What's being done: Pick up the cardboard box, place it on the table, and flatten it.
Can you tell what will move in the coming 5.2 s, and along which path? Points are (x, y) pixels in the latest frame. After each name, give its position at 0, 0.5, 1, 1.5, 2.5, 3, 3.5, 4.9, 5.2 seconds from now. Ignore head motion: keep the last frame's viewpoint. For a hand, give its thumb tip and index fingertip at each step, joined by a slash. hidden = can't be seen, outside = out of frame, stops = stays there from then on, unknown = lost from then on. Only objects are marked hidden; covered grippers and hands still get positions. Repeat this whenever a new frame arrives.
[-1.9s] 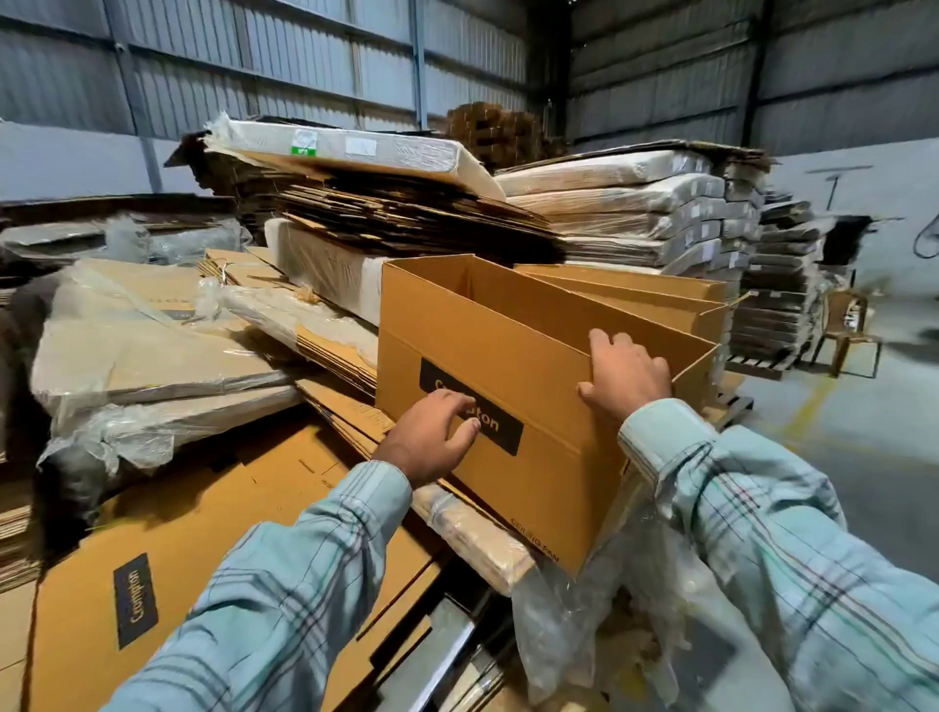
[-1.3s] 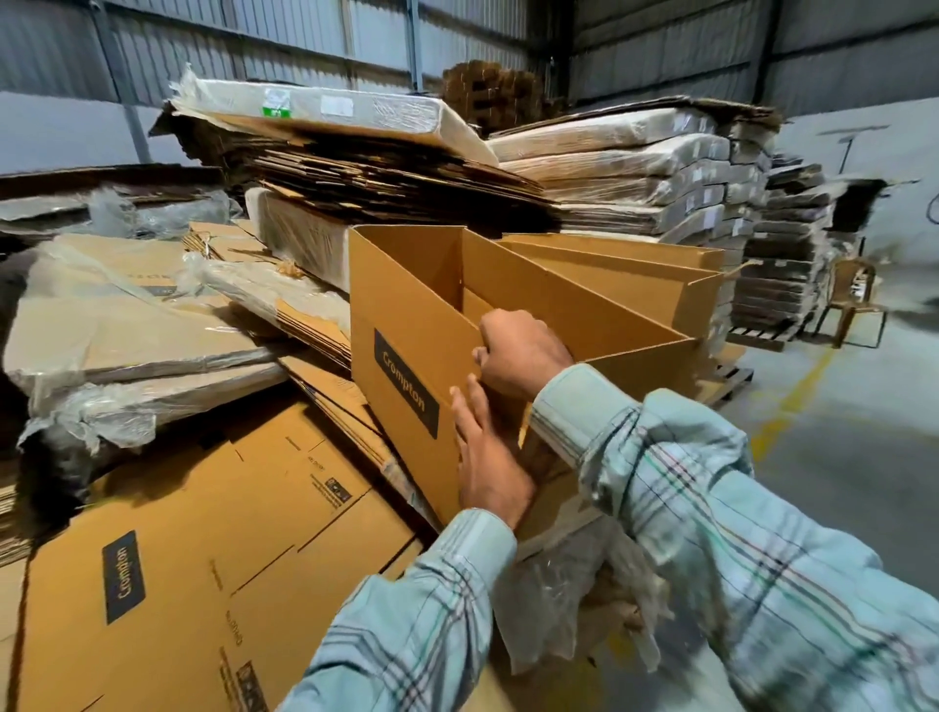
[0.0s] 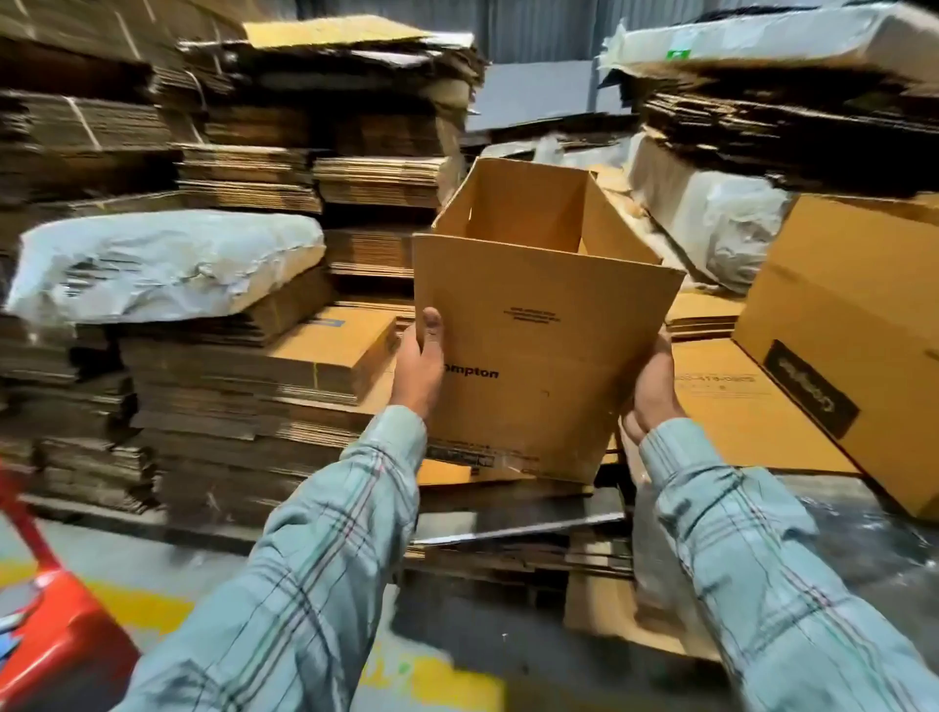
brown Crompton cardboard box with taped seam: (536, 323) outside hidden hidden hidden hidden hidden hidden hidden
left hand: (431, 300)/(436, 310) outside unknown
right hand: (647, 319)/(602, 323) (68, 370)/(2, 393) unknown

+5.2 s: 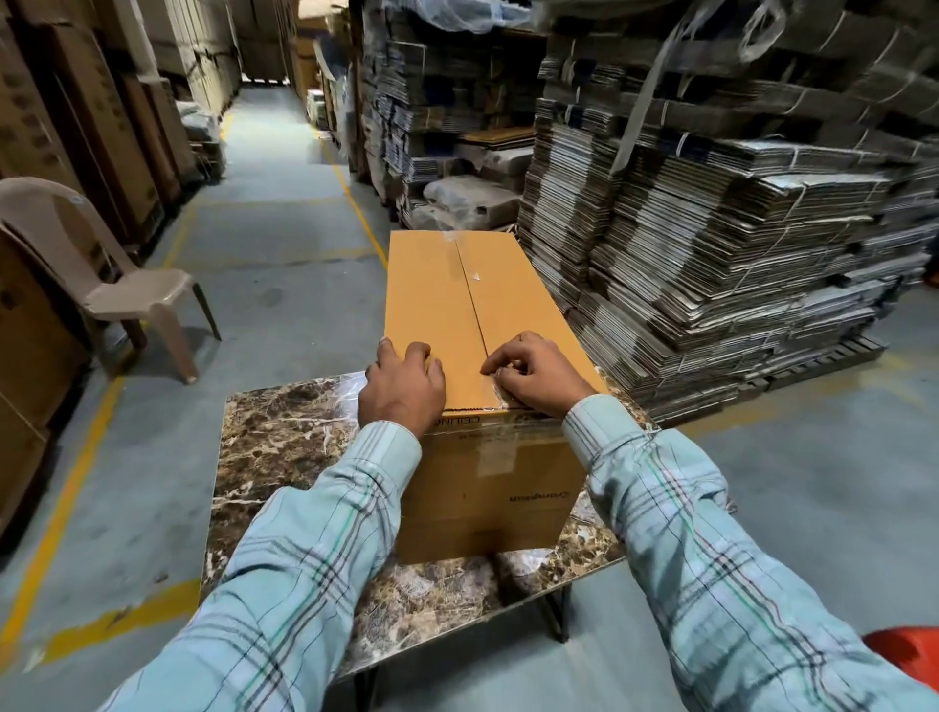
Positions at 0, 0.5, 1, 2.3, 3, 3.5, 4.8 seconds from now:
brown Crompton cardboard box with taped seam: (478, 389) (479, 392) (481, 392) (481, 392) (481, 395) (477, 411) (501, 406)
left hand: (431, 355)/(419, 346) (432, 356)/(420, 346) (432, 356)/(420, 345) (428, 356)/(417, 345) (441, 372)/(426, 368) (439, 353)/(446, 356) (430, 364)/(416, 342)
right hand: (499, 373)/(483, 376) (488, 373)/(490, 383) (507, 357)/(502, 358) (533, 422)/(528, 413) (603, 355)/(606, 387) (488, 396)/(495, 398) (497, 390)/(504, 391)

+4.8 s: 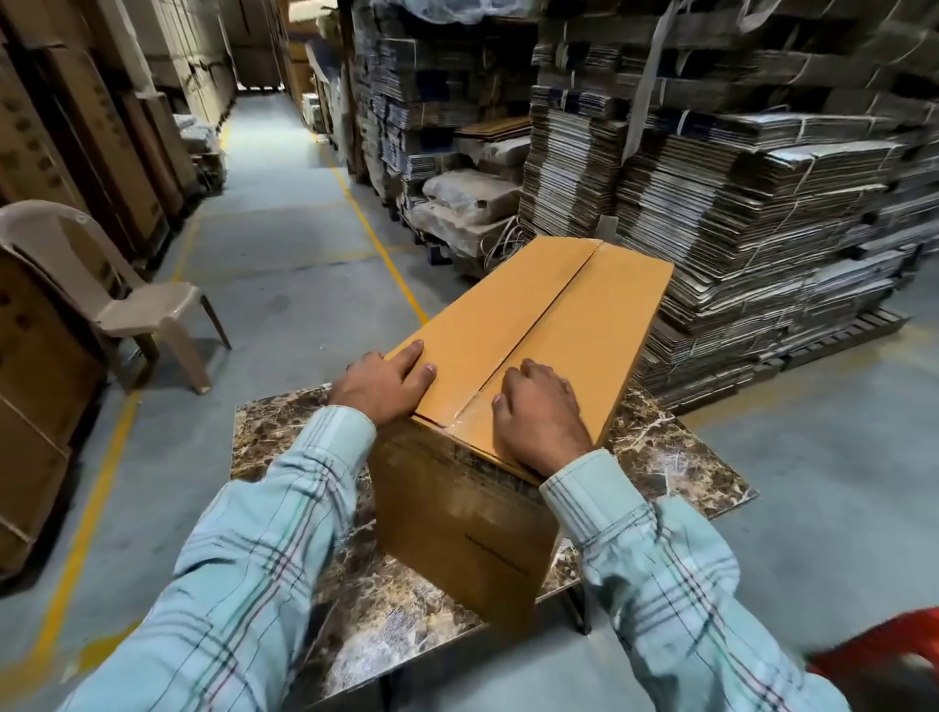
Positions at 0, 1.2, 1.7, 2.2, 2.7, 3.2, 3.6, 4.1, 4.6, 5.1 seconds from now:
brown Crompton cardboard box with taped seam: (506, 404) (477, 426) (477, 428) (481, 436) (485, 438) (481, 432) (496, 426) (496, 429) (506, 433) (538, 403)
left hand: (431, 365)/(416, 343) (437, 387)/(423, 358) (445, 389)/(429, 358) (459, 389)/(439, 358) (457, 381)/(440, 357) (498, 418)/(504, 357) (329, 323)/(337, 298) (357, 322)/(359, 300) (348, 319)/(384, 302) (476, 348)/(463, 285)
right hand: (501, 388)/(508, 389) (491, 400)/(485, 402) (507, 405)/(500, 407) (543, 440)/(540, 445) (574, 467)/(569, 475) (511, 430)/(499, 384) (689, 326)/(680, 295) (507, 313)/(490, 297) (393, 370)/(461, 342) (545, 399)/(612, 355)

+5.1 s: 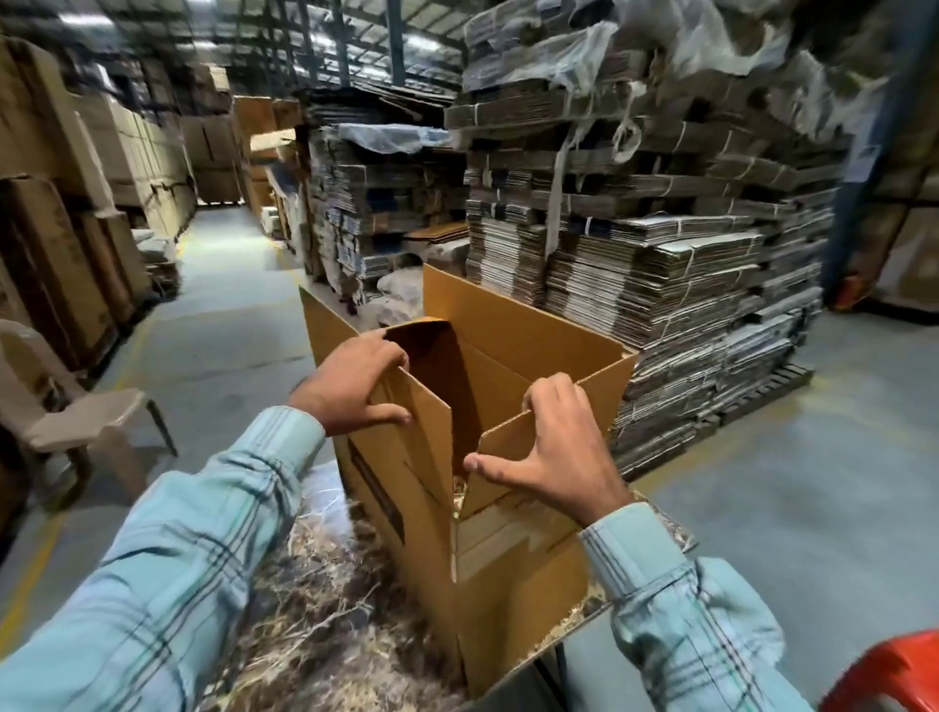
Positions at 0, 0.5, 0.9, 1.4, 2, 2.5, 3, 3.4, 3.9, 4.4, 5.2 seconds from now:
brown Crompton cardboard box with taped seam: (469, 462) (473, 451) (471, 447) (557, 441) (556, 454) (527, 453) (493, 461) (493, 466) (469, 479) (442, 505) (526, 537)
left hand: (416, 420)/(404, 368) (524, 405)/(500, 359) (347, 372)/(333, 341) (435, 380)/(429, 377) (490, 422)/(489, 386) (411, 363)/(394, 328) (384, 350)/(340, 330) (394, 362)/(360, 347) (281, 475)/(198, 453) (336, 520)/(338, 506) (472, 591)/(478, 593)
right hand: (468, 454)/(523, 415) (541, 421)/(542, 386) (636, 392)/(641, 387) (437, 422)/(447, 373) (471, 421)/(485, 398) (530, 374)/(531, 347) (506, 351)/(504, 322) (418, 380)/(417, 314) (403, 390)/(414, 355) (433, 390)/(430, 342) (528, 675)/(532, 699)

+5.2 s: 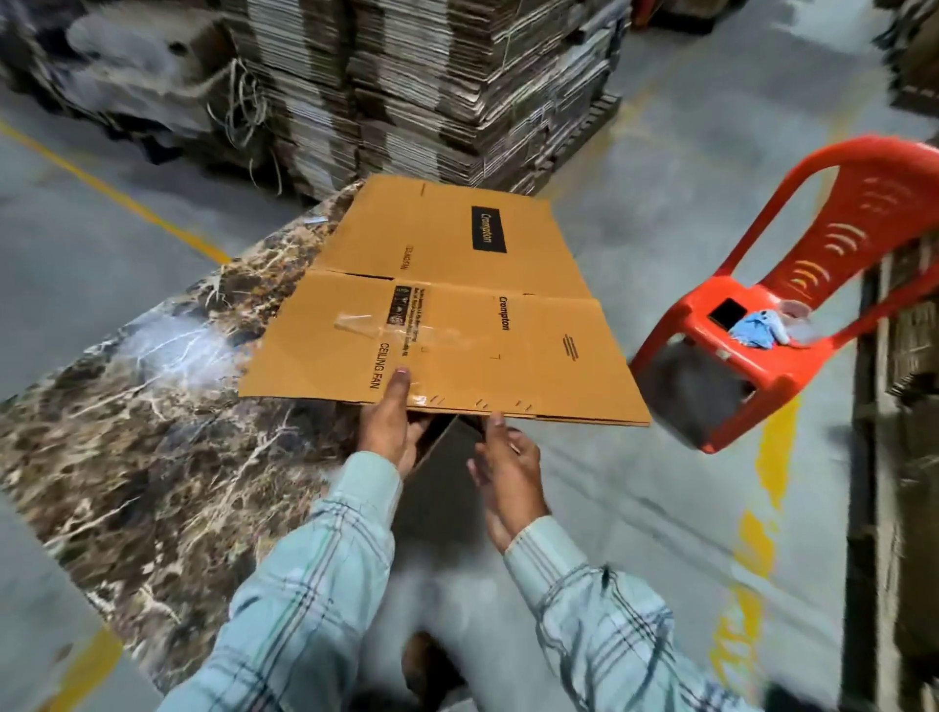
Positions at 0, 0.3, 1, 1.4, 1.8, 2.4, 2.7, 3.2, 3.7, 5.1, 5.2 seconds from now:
brown Crompton cardboard box with taped seam: (448, 301) (482, 355) (556, 458) (582, 487) (570, 475) (579, 411) (690, 327) outside outside outside outside
left hand: (407, 371)/(410, 372) (444, 452)/(447, 444) (505, 532)/(496, 504) (513, 540)/(491, 509) (540, 585)/(547, 608) (542, 487)/(582, 431) (635, 366)/(699, 316) outside outside outside outside
right hand: (488, 414)/(493, 430) (523, 445)/(518, 430) (606, 540)/(585, 499) (644, 632)/(666, 631) (636, 551)/(601, 495) (650, 509)/(623, 463) (767, 410)/(744, 368) outside unknown

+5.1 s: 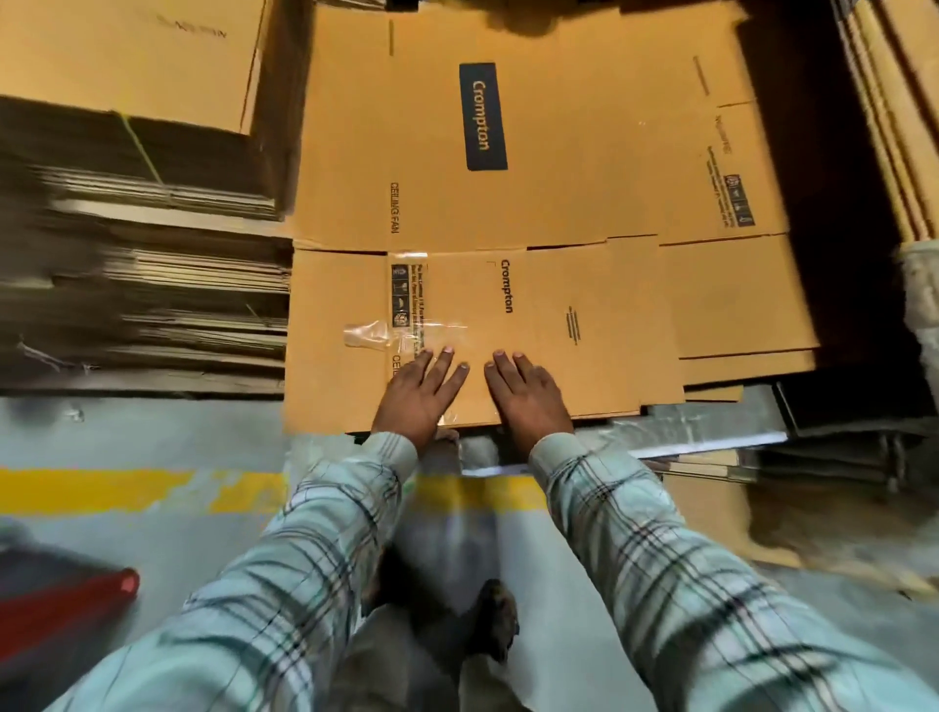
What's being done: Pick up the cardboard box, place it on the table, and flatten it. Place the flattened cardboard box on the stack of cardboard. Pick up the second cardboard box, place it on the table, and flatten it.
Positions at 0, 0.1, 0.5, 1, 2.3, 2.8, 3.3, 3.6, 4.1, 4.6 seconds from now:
open brown Crompton ceiling fan box: outside outside outside outside outside outside outside outside (12, 352) hidden
left hand: (439, 454)/(448, 378) (432, 451)/(448, 375) (447, 433)/(457, 360) (574, 391)/(578, 295) outside outside outside unknown
right hand: (510, 420)/(495, 369) (496, 426)/(492, 369) (473, 431)/(491, 363) (594, 390)/(639, 290) outside outside outside outside unknown

